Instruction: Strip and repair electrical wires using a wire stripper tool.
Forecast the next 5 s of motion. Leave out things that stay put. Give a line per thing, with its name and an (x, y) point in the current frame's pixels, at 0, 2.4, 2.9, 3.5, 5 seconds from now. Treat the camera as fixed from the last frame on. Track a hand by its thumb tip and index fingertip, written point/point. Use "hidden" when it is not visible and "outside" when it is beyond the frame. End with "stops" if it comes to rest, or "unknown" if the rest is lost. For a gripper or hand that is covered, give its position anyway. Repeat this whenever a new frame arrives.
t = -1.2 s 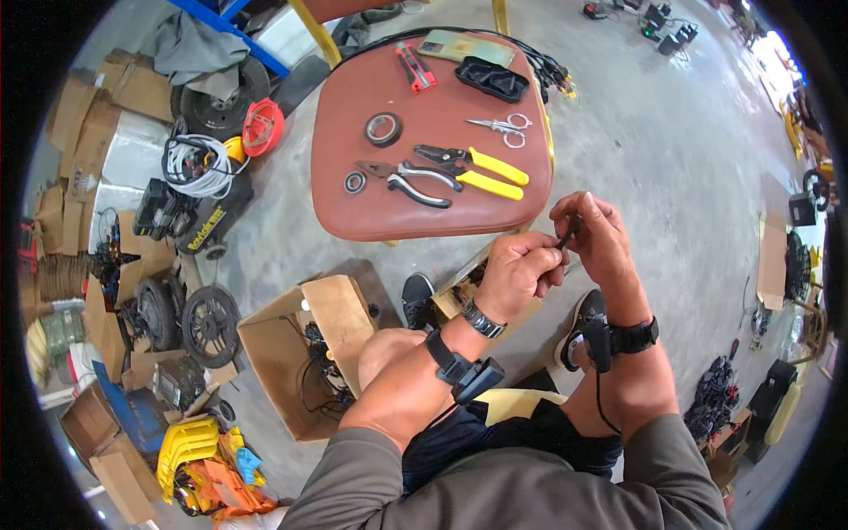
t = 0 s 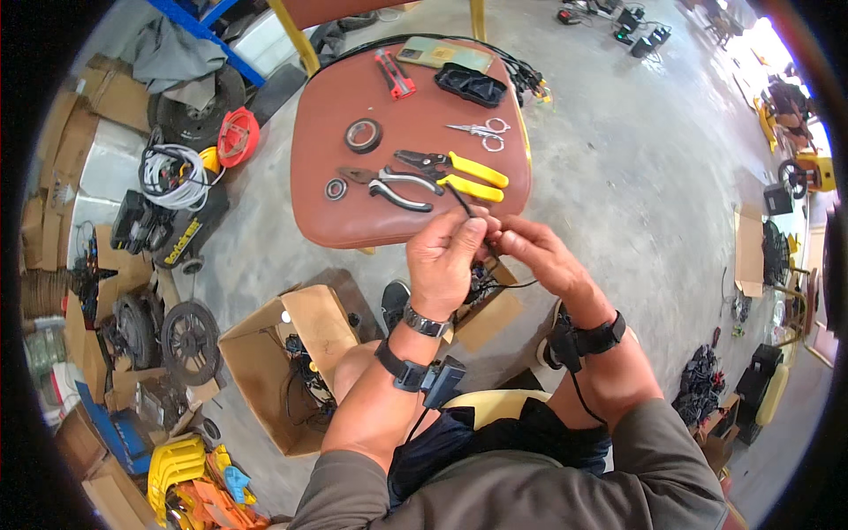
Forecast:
yellow-handled wire stripper: (448, 170) (448, 170) (446, 171) (577, 228) (546, 254)
grey-handled pliers: (386, 184) (422, 133) stops
black cable with orange and yellow inner wires: (488, 248) (478, 217) (452, 194) (499, 208) (525, 236)
left hand: (477, 221)/(486, 216) (480, 226)/(489, 226) (453, 207)/(465, 211) (496, 220)/(504, 219) (525, 250)/(524, 248)
right hand: (500, 238)/(481, 231) (434, 154)/(436, 123) (460, 199)/(465, 171) (578, 247)/(564, 228) (571, 276)/(564, 240)

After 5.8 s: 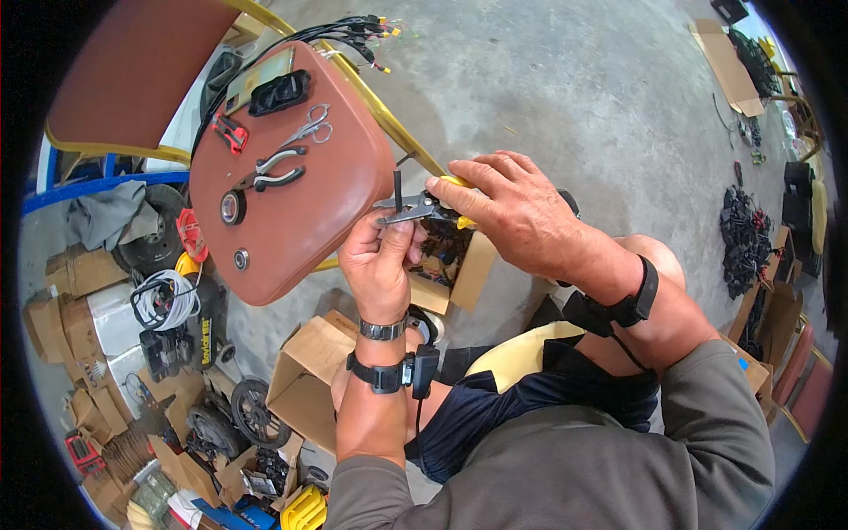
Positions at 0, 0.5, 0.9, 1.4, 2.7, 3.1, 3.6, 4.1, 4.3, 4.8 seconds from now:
yellow-handled wire stripper: (441, 205) (440, 205) (442, 205) (453, 212) (438, 216) (458, 237) (474, 250) (462, 260) (458, 282) (451, 397)
black cable with orange and yellow inner wires: (399, 205) (394, 204) (397, 202) (403, 199) (402, 211) (433, 213) (455, 242) (409, 285) (416, 300) (364, 371)
left hand: (403, 219)/(407, 214) (400, 217)/(404, 217) (401, 220)/(402, 215) (405, 217)/(403, 213) (404, 225)/(407, 223) (430, 231)/(430, 233) (447, 251)/(447, 246) (405, 246)/(407, 252) (380, 275)/(416, 300) (331, 336)/(333, 326)
right hand: (480, 213)/(440, 181) (481, 212)/(439, 183) (486, 209)/(437, 185) (473, 234)/(446, 200) (471, 223)/(434, 188) (458, 281)/(442, 223) (449, 273)/(434, 232) (445, 282)/(431, 253) (447, 313)/(432, 286) (454, 421)/(430, 408)

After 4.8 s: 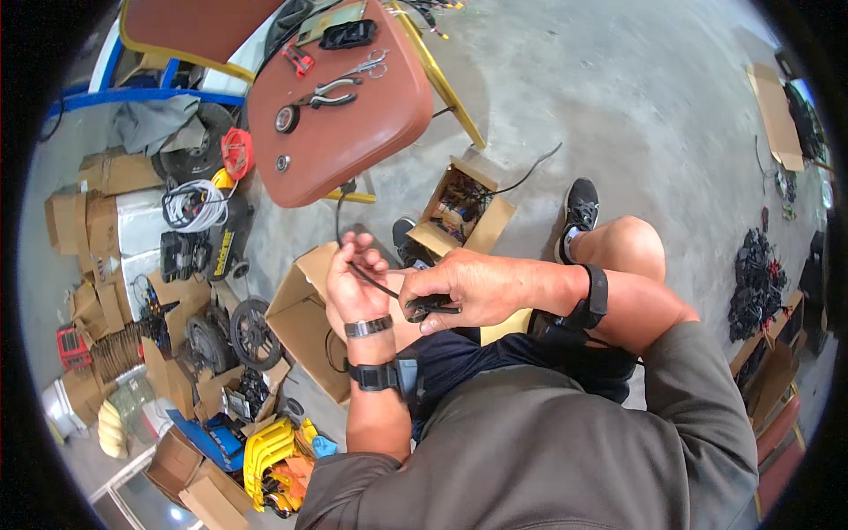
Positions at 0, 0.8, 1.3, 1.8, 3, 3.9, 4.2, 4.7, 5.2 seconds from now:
yellow-handled wire stripper: (432, 307) (419, 355) (424, 346) (474, 385) (479, 258) (524, 206) (516, 214) (509, 213) (506, 201)
black cable with orange and yellow inner wires: (363, 273) (305, 266) (306, 268) (411, 356) (340, 283) (434, 232) (448, 222) (443, 258) (452, 268)
left hand: (343, 243)/(347, 236) (306, 279)/(312, 281) (303, 282)/(310, 285) (291, 282)/(297, 289) (253, 255)/(264, 255) (423, 237)/(435, 225) (446, 230)/(443, 217) (435, 227)/(448, 224) (444, 230)/(453, 230)
right hand: (429, 331)/(410, 311) (431, 380)/(412, 360) (426, 367)/(409, 354) (448, 371)/(440, 357) (444, 259)/(435, 251) (489, 170)/(480, 158) (477, 176)/(467, 164) (465, 180)/(461, 166) (465, 182)/(462, 157)

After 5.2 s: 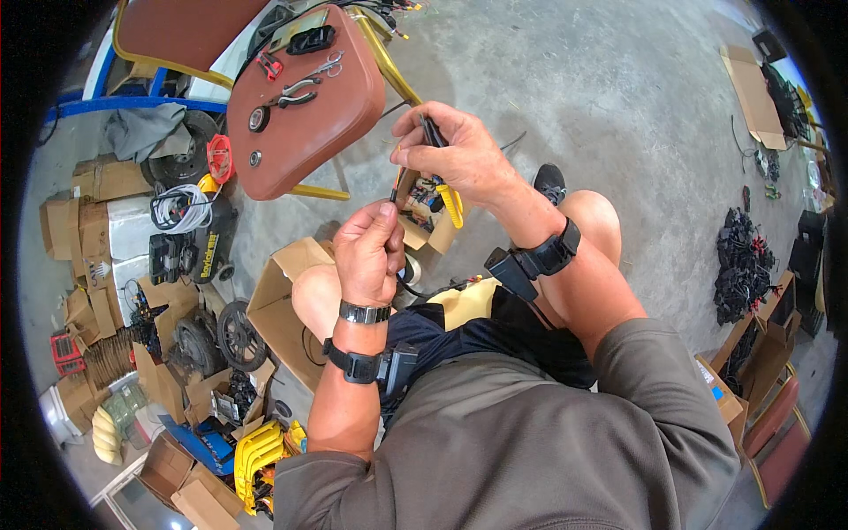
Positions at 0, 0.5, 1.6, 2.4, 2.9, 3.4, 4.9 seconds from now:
yellow-handled wire stripper: (441, 172) (444, 165) (377, 241) (447, 137) (435, 147) (437, 154) (457, 113)
black cable with orange and yellow inner wires: (395, 238) (385, 243) (362, 264) (334, 249) (186, 172) (147, 140) hidden
left hand: (386, 204)/(397, 205) (384, 205)/(389, 204) (388, 255)/(397, 249) (314, 218)/(371, 216) (71, 217)/(130, 151) (120, 178)/(140, 147) (458, 238)/(455, 213)
right hand: (399, 157)/(398, 136) (406, 131)/(406, 123) (384, 171)/(396, 156) (428, 121)/(414, 125) (412, 134)/(409, 137) (416, 139)/(411, 148) (441, 98)/(446, 79)

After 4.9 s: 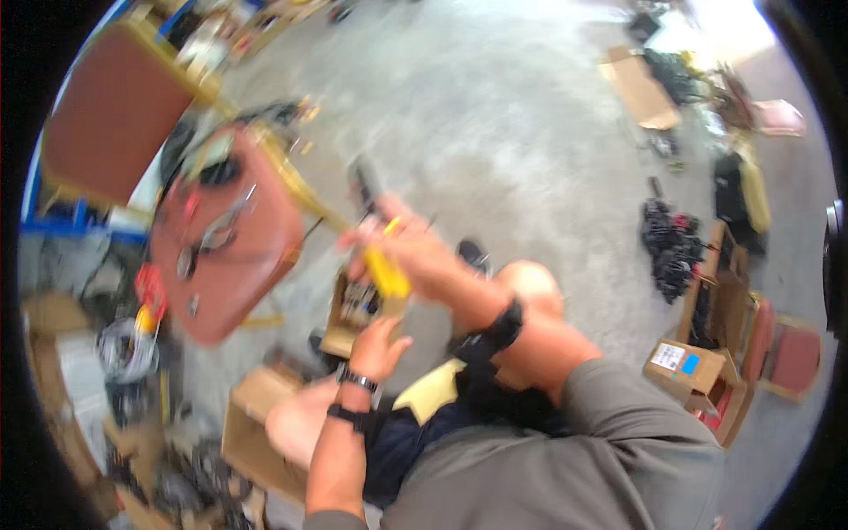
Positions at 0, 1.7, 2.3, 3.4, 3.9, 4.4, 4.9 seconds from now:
yellow-handled wire stripper: (378, 236) (366, 234) (366, 221) (389, 214) (416, 194) (448, 197) (402, 238)
black cable with blue connector: hidden hidden (352, 293) (382, 281) (384, 276) (397, 266) (386, 295)
left hand: (404, 340)/(393, 318) (364, 270)/(365, 277) (372, 324)/(370, 334) (390, 302)/(393, 305) (393, 304)/(393, 287) (396, 300)/(401, 298) (390, 307)/(397, 294)
right hand: (361, 228)/(358, 199) (354, 269)/(354, 249) (358, 245)/(365, 213) (372, 258)/(368, 230) (387, 226)/(390, 201) (407, 225)/(411, 196) (388, 266)/(384, 244)

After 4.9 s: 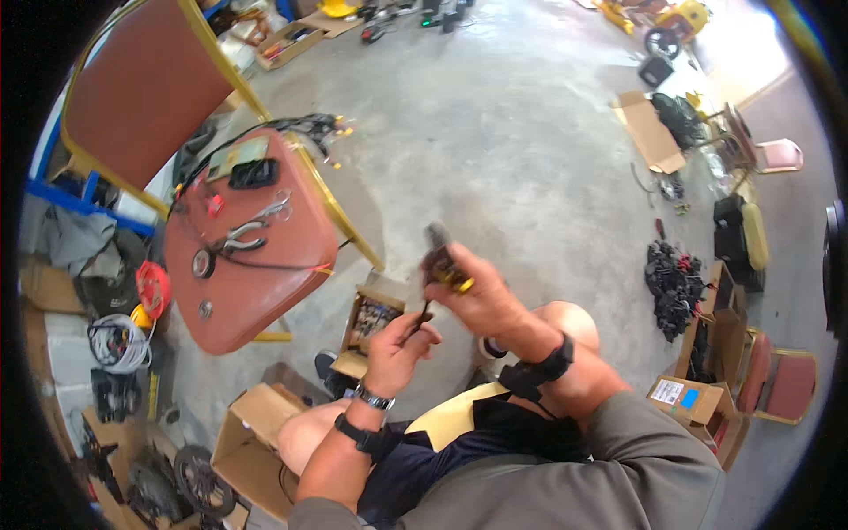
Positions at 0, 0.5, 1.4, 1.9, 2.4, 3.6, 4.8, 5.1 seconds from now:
yellow-handled wire stripper: (445, 264) (417, 265) (399, 298) (397, 301) (397, 302) (399, 304) (396, 307) (399, 313)
black cable with blue connector: (420, 319) (366, 287) (347, 288) (366, 292) (368, 295) (370, 294) (367, 298) (375, 309)
left hand: (420, 332)/(426, 319) (369, 300)/(374, 292) (345, 299)/(354, 292) (363, 307)/(369, 299) (367, 307)/(373, 303) (367, 306)/(374, 311) (370, 315)/(366, 313) (375, 329)/(371, 315)
right hand: (429, 291)/(427, 268) (401, 294)/(392, 262) (417, 314)/(393, 275) (429, 305)/(396, 274) (428, 308)/(398, 275) (429, 313)/(401, 281) (416, 326)/(406, 294) (420, 312)/(406, 293)

